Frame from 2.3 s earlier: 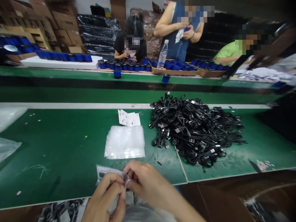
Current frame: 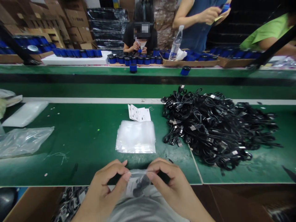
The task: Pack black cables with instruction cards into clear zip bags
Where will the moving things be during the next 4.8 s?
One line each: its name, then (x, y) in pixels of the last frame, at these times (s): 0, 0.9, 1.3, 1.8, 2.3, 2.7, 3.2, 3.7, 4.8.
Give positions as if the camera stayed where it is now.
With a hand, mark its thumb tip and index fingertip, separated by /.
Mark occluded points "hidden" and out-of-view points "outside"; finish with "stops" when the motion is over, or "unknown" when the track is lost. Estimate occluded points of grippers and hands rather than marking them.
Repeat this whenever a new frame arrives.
clear zip bag: (138, 183) (100, 205) hidden hidden hidden hidden hidden hidden hidden
coiled black USB cable: (141, 185) (105, 207) hidden hidden hidden hidden hidden hidden hidden
clear zip bag: hidden hidden (133, 138) (125, 169) (125, 167) (131, 167) (130, 165) (130, 165) (122, 168)
left hand: (129, 173)/(129, 182) (108, 191)/(105, 208) unknown
right hand: (149, 172)/(148, 182) (127, 170)/(127, 163) (142, 142)/(138, 144) (142, 164)/(143, 149) (137, 170)/(137, 179) (126, 180)/(130, 187) (131, 176)/(129, 186) (133, 180)/(130, 187) (135, 117)/(137, 114)

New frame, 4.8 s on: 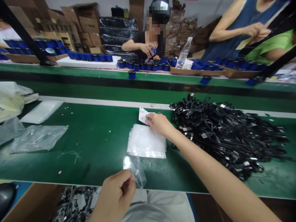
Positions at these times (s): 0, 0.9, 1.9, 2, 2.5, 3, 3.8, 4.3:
clear zip bag: (134, 171) (133, 157) (151, 168) (149, 168) (142, 170) (139, 166) stops
white folded instruction card: (147, 117) (147, 183) (173, 192) (168, 186) (140, 167) (138, 165) stops
coiled black USB cable: hidden hidden hidden hidden hidden hidden (191, 128) (200, 124)
left hand: (132, 177)/(127, 192) (133, 164)/(132, 180) (157, 185)/(158, 195) (156, 189)/(157, 199) (151, 193)/(156, 203) (147, 176)/(148, 188) stops
right hand: (145, 121)/(147, 118) (156, 192)/(150, 192) (171, 189)/(170, 201) (170, 193)/(169, 202) (160, 181)/(157, 175) (186, 130)/(180, 130) (189, 125)/(192, 126) (198, 120)/(198, 122)

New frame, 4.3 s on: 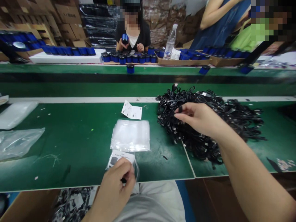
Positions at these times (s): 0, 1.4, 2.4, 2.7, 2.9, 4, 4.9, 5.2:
clear zip bag: (122, 162) (122, 162) (122, 162) (122, 162) (121, 162) (123, 161) (130, 181) (133, 187)
white folded instruction card: (120, 160) (120, 161) (121, 161) (120, 160) (120, 161) (120, 157) (126, 182) (128, 189)
coiled black USB cable: (178, 115) (182, 102) (172, 114) (174, 117) (142, 172) (136, 183) (127, 190) (135, 190)
left hand: (130, 170)/(128, 182) (130, 170)/(128, 182) (131, 170)/(127, 182) (130, 170)/(127, 183) (130, 170)/(129, 183) (124, 185)/(129, 195) (126, 177)/(122, 188) (126, 173)/(130, 174)
right hand: (175, 110)/(176, 112) (178, 99)/(174, 101) (168, 112)/(166, 115) (170, 114)/(163, 118) (147, 160)/(145, 176) (139, 188)/(126, 188) (140, 178)/(138, 171) (140, 176)/(143, 183)

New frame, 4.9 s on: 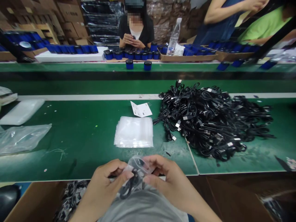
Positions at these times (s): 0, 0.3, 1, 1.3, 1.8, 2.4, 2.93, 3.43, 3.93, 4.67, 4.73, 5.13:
white folded instruction card: (129, 175) (132, 181) (131, 179) (128, 181) hidden hidden hidden hidden hidden hidden hidden hidden
coiled black USB cable: (131, 182) (139, 183) (138, 179) (135, 180) hidden hidden hidden hidden hidden hidden hidden hidden
clear zip bag: hidden hidden hidden hidden (131, 132) (123, 155) (128, 153) (124, 160) (123, 161) (114, 159) (114, 160) (117, 160)
left hand: (130, 170)/(126, 181) (130, 167)/(134, 168) (128, 168)/(130, 175) (128, 167)/(131, 176) unknown
right hand: (144, 172)/(141, 165) (143, 170)/(146, 176) (143, 167)/(142, 175) (139, 167)/(137, 175) (140, 145)/(134, 136) (135, 156)/(130, 155) (140, 158)/(137, 166) (124, 174)/(129, 178) (125, 175)/(129, 181) (129, 173)/(131, 180) (131, 171)/(131, 178) (134, 122)/(138, 113)

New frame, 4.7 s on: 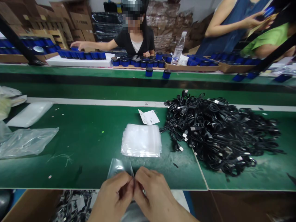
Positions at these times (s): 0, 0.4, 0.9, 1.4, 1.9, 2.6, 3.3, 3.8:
clear zip bag: (121, 170) (124, 169) (122, 165) (123, 163) (123, 160) (133, 172) (127, 161) (128, 161)
white folded instruction card: (149, 117) (150, 115) (138, 185) (139, 198) (146, 189) (131, 170) (124, 159) (125, 159)
coiled black USB cable: hidden hidden hidden hidden hidden hidden (178, 127) (173, 146)
left hand: (130, 180)/(126, 196) (124, 176)/(119, 191) (128, 174)/(123, 189) (127, 170)/(126, 184) (123, 169)/(123, 182) (138, 197)/(142, 200) (134, 172)/(134, 185) (135, 171)/(136, 183)
right hand: (139, 182)/(139, 190) (142, 130)/(146, 121) (139, 180)/(138, 186) (139, 190)/(140, 192) (143, 195)/(144, 207) (150, 188)/(150, 200) (176, 126)/(170, 119) (175, 145)/(172, 146)

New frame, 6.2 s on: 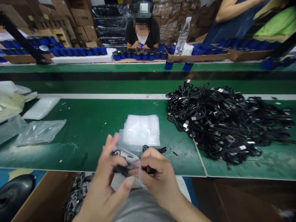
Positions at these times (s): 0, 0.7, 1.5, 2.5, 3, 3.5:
clear zip bag: (129, 164) (128, 171) (124, 158) (136, 177) hidden hidden
white folded instruction card: (125, 156) (124, 166) (117, 157) hidden hidden hidden
coiled black USB cable: (129, 169) (125, 173) (122, 162) hidden hidden hidden
left hand: (128, 169)/(123, 162) (136, 170)/(125, 149) (121, 157)/(112, 154) (130, 171)/(132, 177) unknown
right hand: (136, 166)/(134, 174) (142, 166)/(137, 159) (142, 166)/(141, 147) (144, 170)/(140, 180) (155, 155)/(152, 153) (138, 145)/(142, 125)

